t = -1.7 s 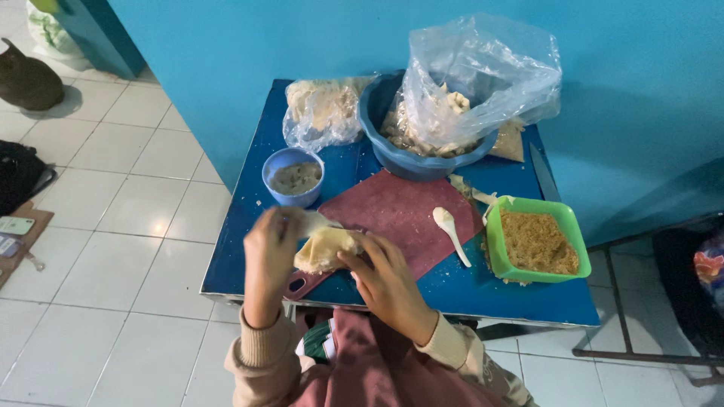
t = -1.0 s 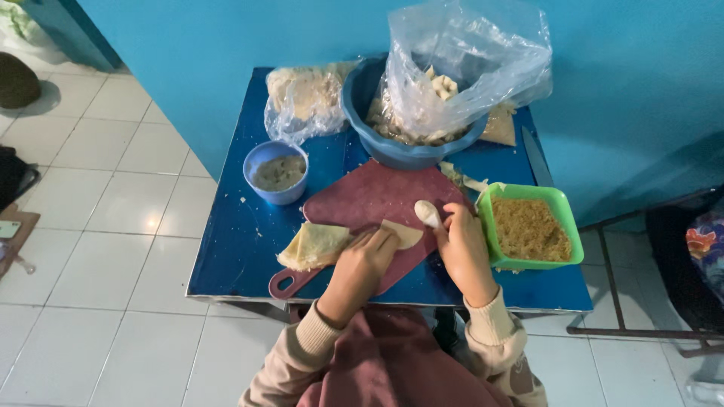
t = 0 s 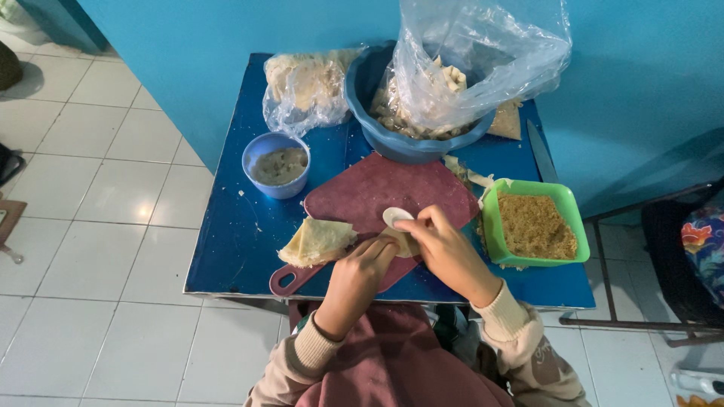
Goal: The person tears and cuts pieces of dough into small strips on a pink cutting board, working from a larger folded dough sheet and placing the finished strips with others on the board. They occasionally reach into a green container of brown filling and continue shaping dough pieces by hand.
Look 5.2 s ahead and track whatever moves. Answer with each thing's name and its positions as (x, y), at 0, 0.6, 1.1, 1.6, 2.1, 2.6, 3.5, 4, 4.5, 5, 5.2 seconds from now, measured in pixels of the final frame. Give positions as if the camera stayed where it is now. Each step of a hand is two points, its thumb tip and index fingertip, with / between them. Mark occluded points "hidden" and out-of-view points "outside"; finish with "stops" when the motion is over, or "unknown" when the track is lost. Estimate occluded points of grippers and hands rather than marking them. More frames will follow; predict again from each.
white plastic spoon: (402, 219) (406, 222) (408, 215) (436, 194) (430, 205) stops
left hand: (385, 260)/(395, 246) (385, 260)/(394, 247) (384, 261)/(394, 248) (385, 263)/(396, 250) (377, 255)/(371, 242) (377, 250)/(367, 245) (387, 258)/(368, 250) (387, 255)/(380, 247) (392, 254)/(385, 246) (388, 261)/(392, 246) (391, 261)/(393, 248)
right hand: (418, 240)/(400, 224) (427, 245)/(406, 227) (424, 238)/(409, 222) (444, 215)/(439, 204) (519, 209)/(525, 196) (507, 225)/(507, 221) (392, 250)/(390, 239) (401, 250)/(399, 243) (403, 246)/(404, 239) (418, 245)/(423, 238) (417, 244)/(420, 236)

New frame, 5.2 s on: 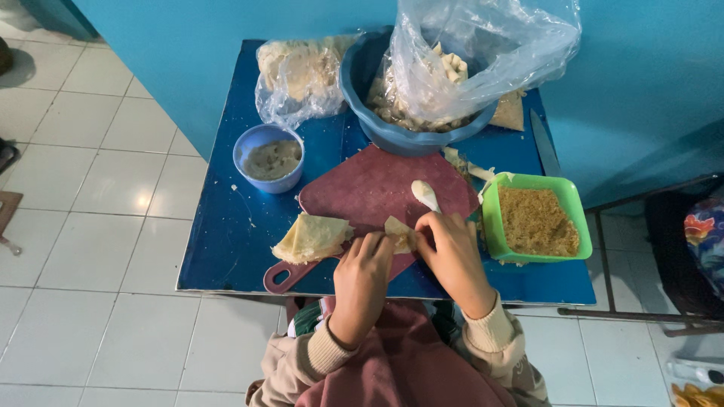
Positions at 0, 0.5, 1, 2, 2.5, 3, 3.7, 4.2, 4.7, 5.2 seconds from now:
small dough wrapper: (399, 235) (394, 232) (394, 230) (394, 235) (394, 232) (392, 230) (391, 218) (340, 184) stops
small dough wrapper: hidden hidden hidden hidden hidden hidden hidden hidden (283, 212) (405, 215)
left hand: (389, 255)/(391, 242) (391, 250)/(384, 239) (385, 246)/(379, 245) (391, 239)/(386, 222) (392, 246)/(392, 230) (382, 256)/(387, 226) (332, 237)/(325, 224) (327, 239)/(321, 229) (265, 207)/(261, 204) (393, 222)/(391, 220)
right hand: (415, 237)/(419, 229) (404, 247)/(401, 235) (402, 254)/(399, 238) (403, 247)/(400, 237) (405, 246)/(402, 236) (410, 257)/(399, 232) (418, 227)/(404, 209) (381, 252)/(358, 227) (351, 259)/(332, 238) (431, 210)/(437, 189)

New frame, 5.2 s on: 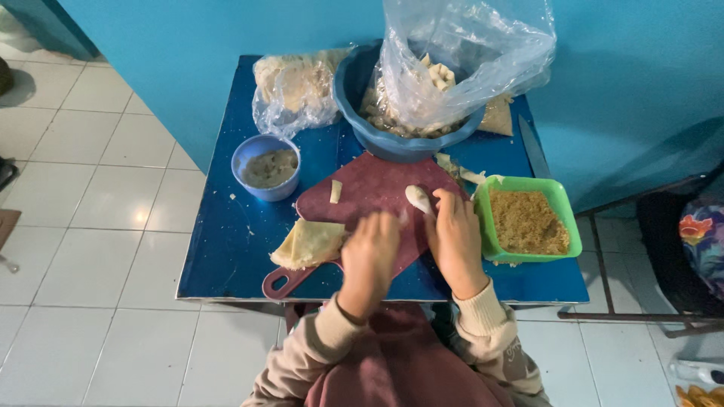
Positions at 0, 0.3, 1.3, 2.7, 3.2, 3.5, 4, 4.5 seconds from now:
white plastic spoon: (423, 203) (412, 204) (406, 217) (423, 201) stops
small dough wrapper: (400, 220) (396, 236) (398, 241) (401, 244) (397, 245) (397, 245) (388, 244) (391, 244)
left hand: (389, 228)/(387, 226) (396, 258)/(399, 249) (395, 272)/(403, 256) (384, 268)/(393, 248) (374, 251)/(366, 246) stops
right hand: (426, 216)/(432, 195) (426, 222)/(421, 203) (424, 240)/(401, 221) (512, 232)/(509, 227) (519, 210)/(518, 210) (419, 232)/(421, 231) (397, 256)/(395, 241) (400, 251)/(402, 243)

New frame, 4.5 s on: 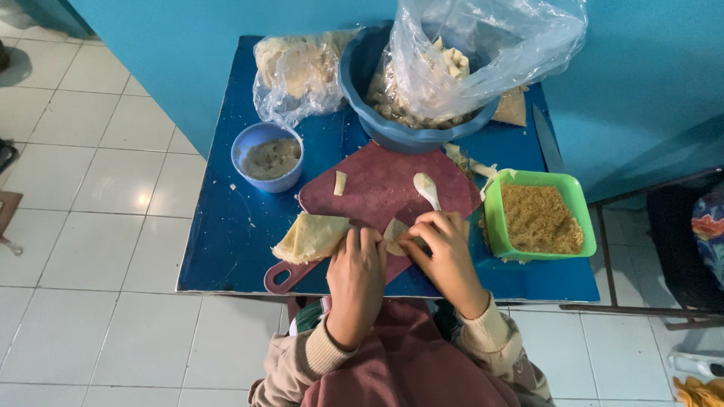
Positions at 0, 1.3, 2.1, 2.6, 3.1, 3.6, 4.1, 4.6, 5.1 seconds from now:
small dough wrapper: (395, 236) (399, 237) (397, 231) (397, 234) (395, 235) (398, 233) (397, 231) (394, 230) (394, 216)
left hand: (381, 243)/(374, 240) (394, 246)/(389, 238) (389, 245)/(385, 244) (395, 239)/(390, 236) (392, 237)/(384, 224) (396, 244)/(393, 236) (398, 238)/(391, 233) (382, 254)/(390, 222) (341, 242)/(340, 217)
right hand: (404, 243)/(407, 235) (413, 240)/(414, 231) (406, 252)/(403, 239) (403, 241)/(403, 236) (404, 239)/(407, 232) (407, 248)/(405, 233) (405, 239)/(405, 231) (411, 261)/(402, 231) (419, 226)/(401, 196)

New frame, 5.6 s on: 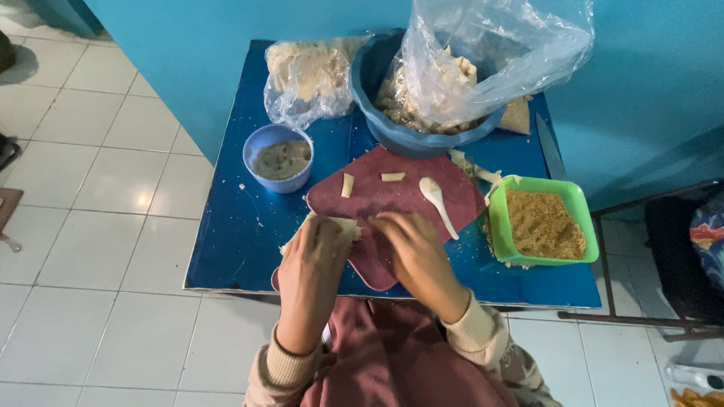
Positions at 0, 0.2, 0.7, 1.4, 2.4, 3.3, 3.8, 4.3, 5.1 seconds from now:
white plastic spoon: (437, 200) (437, 200) (437, 200) (437, 200) (434, 196) (415, 215) (420, 208) (438, 189) (428, 198)
small dough wrapper: hidden hidden (343, 225) (340, 224) (393, 209) (400, 235) (403, 234) (406, 235) (409, 237)
left hand: (345, 244)/(340, 230) (344, 246)/(343, 230) (340, 246)/(335, 236) (333, 234)/(330, 229) (384, 218)/(384, 212) (402, 264)/(409, 248) (404, 263)/(409, 248) (400, 262)/(410, 245) (385, 233)/(375, 235)
right hand: (399, 248)/(376, 220) (384, 252)/(363, 235) (376, 253)/(354, 232) (377, 253)/(355, 225) (440, 207)/(448, 192) (431, 235)/(407, 218) (430, 230)/(411, 211) (443, 215)/(438, 209) (521, 242)/(522, 237)

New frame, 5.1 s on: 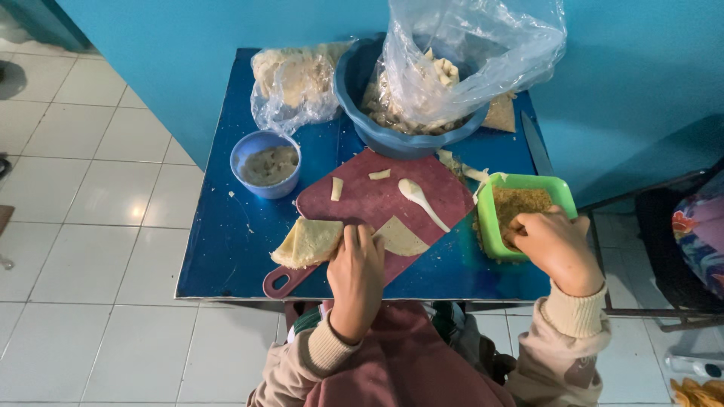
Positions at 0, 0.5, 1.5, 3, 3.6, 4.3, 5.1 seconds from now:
left hand: (378, 235)/(368, 237) (381, 237)/(373, 241) (393, 254)/(374, 233) (393, 252)/(388, 244) (393, 254)/(393, 244) (395, 253)/(388, 247) (389, 246)/(390, 230)
right hand: (514, 238)/(515, 234) (523, 221)/(521, 221) (400, 248)/(393, 236) (406, 243)/(410, 224) (405, 250)/(402, 237) (405, 250)/(403, 243) (404, 250)/(402, 237)

